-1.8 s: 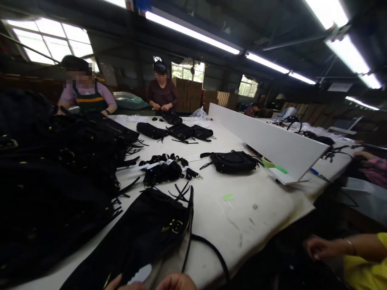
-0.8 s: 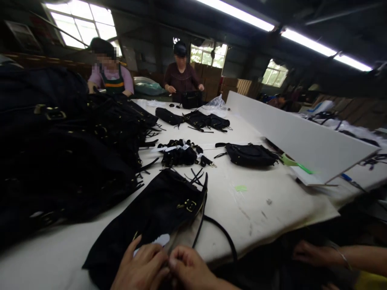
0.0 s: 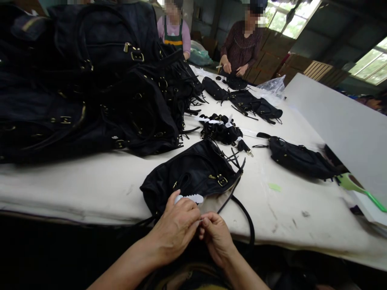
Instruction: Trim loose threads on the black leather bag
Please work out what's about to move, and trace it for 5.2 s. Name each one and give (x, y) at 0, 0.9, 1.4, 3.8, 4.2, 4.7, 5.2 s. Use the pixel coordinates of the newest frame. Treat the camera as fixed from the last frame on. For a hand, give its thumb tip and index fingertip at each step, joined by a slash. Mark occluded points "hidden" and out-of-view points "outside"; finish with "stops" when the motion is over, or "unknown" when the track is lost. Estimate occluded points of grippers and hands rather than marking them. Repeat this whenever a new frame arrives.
black leather bag with gold buckles: (190, 179) (190, 179) (190, 179) (190, 179) (188, 180) (192, 179) (183, 173)
folded black strap with white wrapper: (189, 201) (188, 201) (190, 200) (215, 222) (219, 226) (207, 219) hidden
left hand: (196, 220)/(198, 227) (196, 219)/(198, 226) (193, 218)/(197, 226) (208, 214)/(204, 217) (206, 211)/(203, 212) (196, 193)/(186, 202) (189, 193)/(186, 198)
right hand: (203, 219)/(202, 220) (199, 220)/(200, 221) (198, 220)/(199, 224) (213, 234)/(209, 218) (223, 223)/(215, 218) (211, 198)/(204, 206) (190, 175)/(193, 162)

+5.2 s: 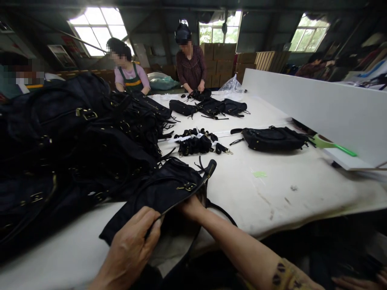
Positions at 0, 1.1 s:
black leather bag with gold buckles: (162, 201) (158, 213)
left hand: (162, 222)/(162, 227) (189, 239)/(194, 218)
right hand: (169, 201)/(170, 187) (219, 199)/(218, 200)

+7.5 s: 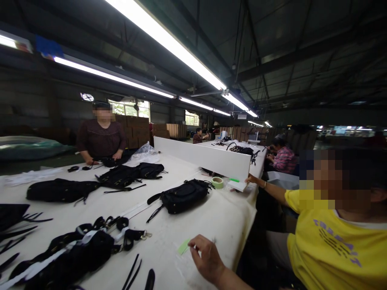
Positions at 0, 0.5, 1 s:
right hand: (193, 249)/(188, 250) outside outside

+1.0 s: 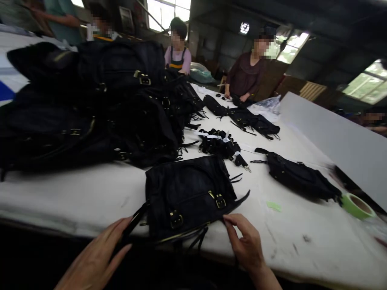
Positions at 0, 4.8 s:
black leather bag with gold buckles: (189, 196) (211, 209)
left hand: (128, 245)/(130, 221) (208, 237)/(211, 239)
right hand: (229, 224)/(223, 219) (237, 233)/(234, 228)

